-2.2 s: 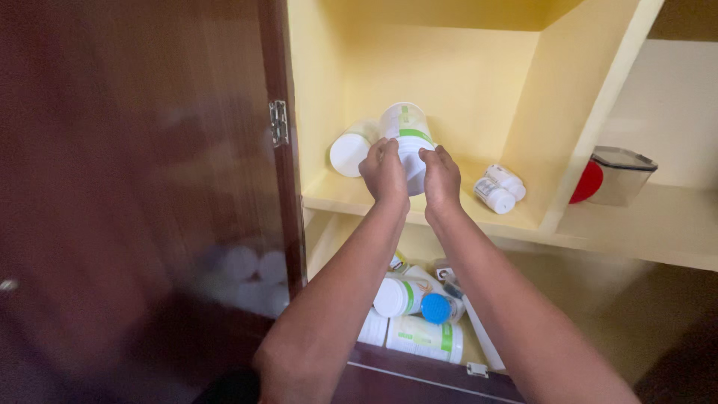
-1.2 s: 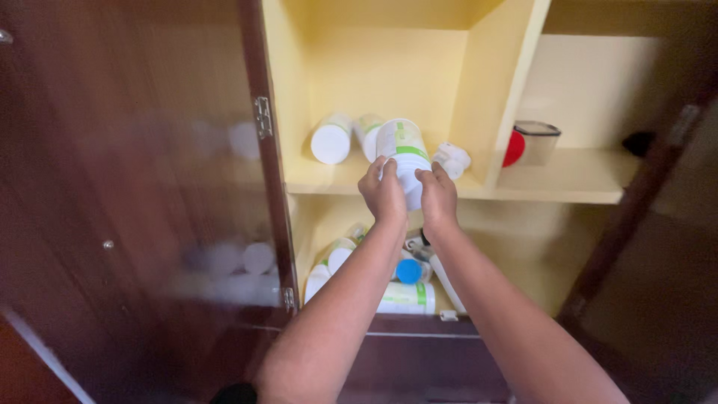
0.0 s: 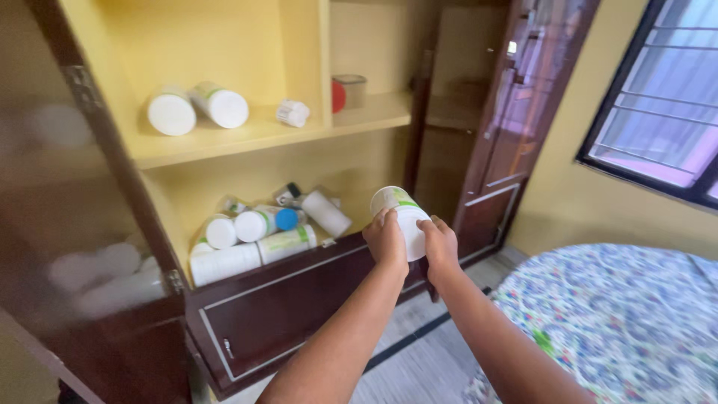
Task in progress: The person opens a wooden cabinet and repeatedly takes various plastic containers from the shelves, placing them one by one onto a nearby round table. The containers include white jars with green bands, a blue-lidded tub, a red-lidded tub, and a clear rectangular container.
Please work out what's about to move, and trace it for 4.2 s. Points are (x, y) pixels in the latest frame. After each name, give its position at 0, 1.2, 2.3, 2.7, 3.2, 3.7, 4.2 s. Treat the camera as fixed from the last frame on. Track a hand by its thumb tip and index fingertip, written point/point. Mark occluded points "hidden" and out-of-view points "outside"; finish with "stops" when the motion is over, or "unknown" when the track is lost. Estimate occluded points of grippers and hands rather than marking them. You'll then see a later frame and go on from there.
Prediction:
white jar with green band: (401, 221) outside outside outside outside outside outside
left hand: (390, 209)/(390, 208) outside outside outside outside outside outside
right hand: (422, 223)/(429, 217) outside unknown

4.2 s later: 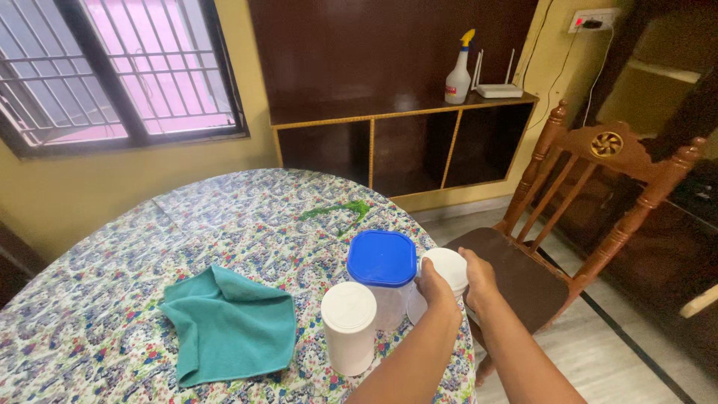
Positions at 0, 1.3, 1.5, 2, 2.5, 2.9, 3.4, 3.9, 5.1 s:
white jar with green band: (440, 281) (437, 269) (435, 262) (444, 282) (444, 282) (444, 282) hidden hidden hidden
left hand: (424, 260)/(423, 266) (423, 270)/(432, 264) (420, 272)/(430, 264) (417, 295)/(426, 281) (350, 346)/(363, 324) outside outside unknown
right hand: (460, 249)/(453, 256) (461, 253)/(458, 255) (459, 255)/(455, 256) (442, 292)/(434, 297) (382, 339)/(378, 327) outside outside unknown

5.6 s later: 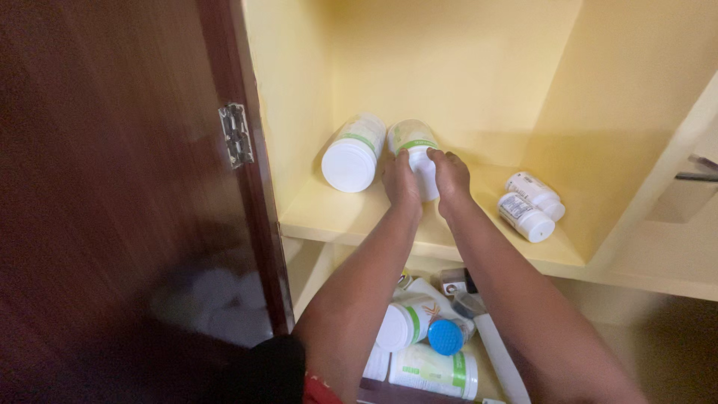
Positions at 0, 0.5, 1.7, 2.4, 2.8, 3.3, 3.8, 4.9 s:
white jar with green band: (416, 157) (447, 163) (590, 385) outside hidden hidden hidden hidden
left hand: (403, 151)/(406, 151) (421, 158)/(433, 154) (492, 304)/(493, 265) outside outside unknown
right hand: (432, 152)/(430, 160) (466, 160)/(469, 159) (592, 322)/(594, 287) outside unknown

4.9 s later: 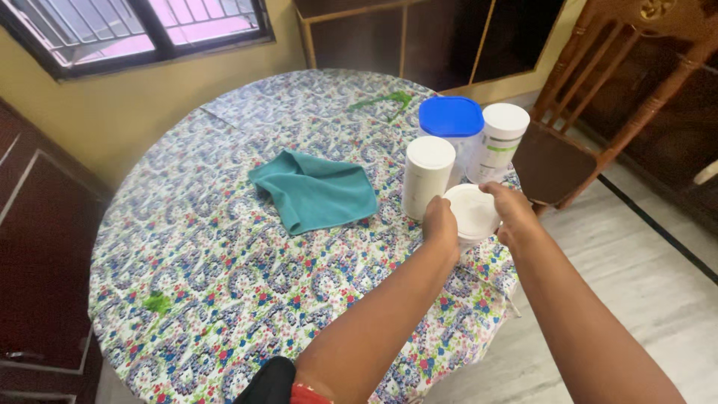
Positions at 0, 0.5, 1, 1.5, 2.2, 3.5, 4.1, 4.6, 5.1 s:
white jar with green band: (469, 218) (492, 171) (482, 149) (484, 145) (483, 140) (517, 132) hidden hidden hidden
left hand: (446, 201)/(454, 198) (470, 157)/(474, 155) (460, 138)/(450, 136) (463, 140)/(452, 134) (467, 145)/(451, 142) (441, 150)/(432, 141) (166, 363)/(165, 338) outside unknown
right hand: (482, 185)/(480, 189) (502, 145)/(502, 151) (489, 124)/(487, 131) (491, 121)/(484, 130) (500, 121)/(491, 124) (478, 116)/(477, 103) (208, 304)/(203, 294) outside outside

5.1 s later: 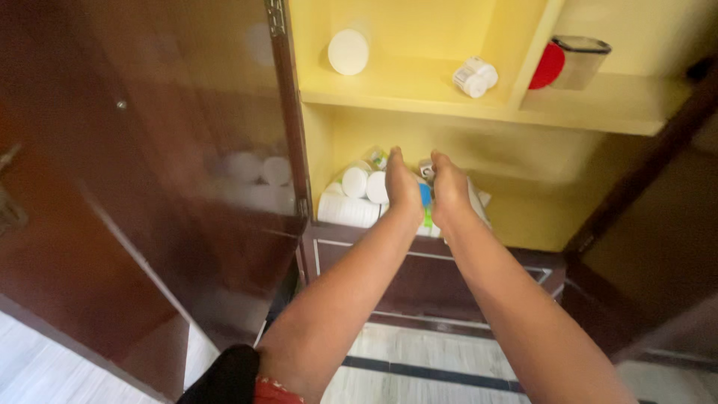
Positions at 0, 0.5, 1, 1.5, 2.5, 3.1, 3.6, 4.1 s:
white jar with green band: (349, 49) (349, 49) (348, 34) (351, 43) (349, 42) (358, 40) (372, 45) (399, 75)
left hand: (392, 150)/(406, 145) (354, 70)/(362, 77) (330, 39)/(338, 42) (328, 45)/(338, 49) (326, 46)/(338, 47) (338, 47)/(349, 48) (349, 57)/(355, 55) (372, 88)/(376, 83)
right hand: (435, 153)/(425, 159) (385, 68)/(388, 74) (364, 44)/(365, 53) (360, 46)/(374, 56) (358, 46)/(372, 54) (373, 47)/(381, 54) (388, 55)/(400, 62) (413, 85)/(425, 90)

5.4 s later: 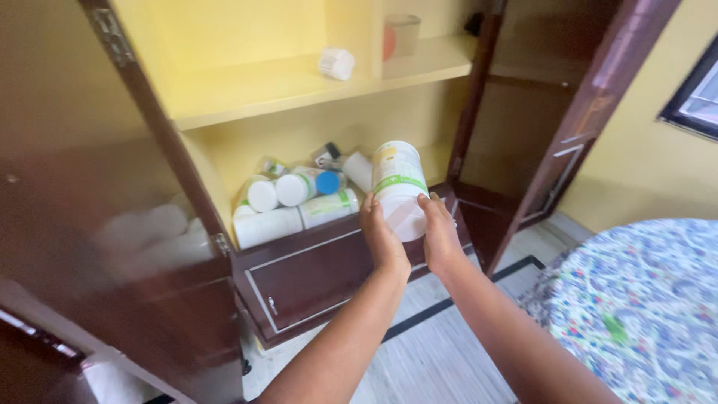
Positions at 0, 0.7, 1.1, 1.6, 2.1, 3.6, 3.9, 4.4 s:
white jar with green band: (399, 190) (594, 296) outside outside outside outside outside hidden
left hand: (373, 204)/(373, 191) (564, 297)/(556, 282) outside outside outside outside outside outside
right hand: (423, 197)/(423, 191) (630, 311)/(609, 308) outside outside unknown

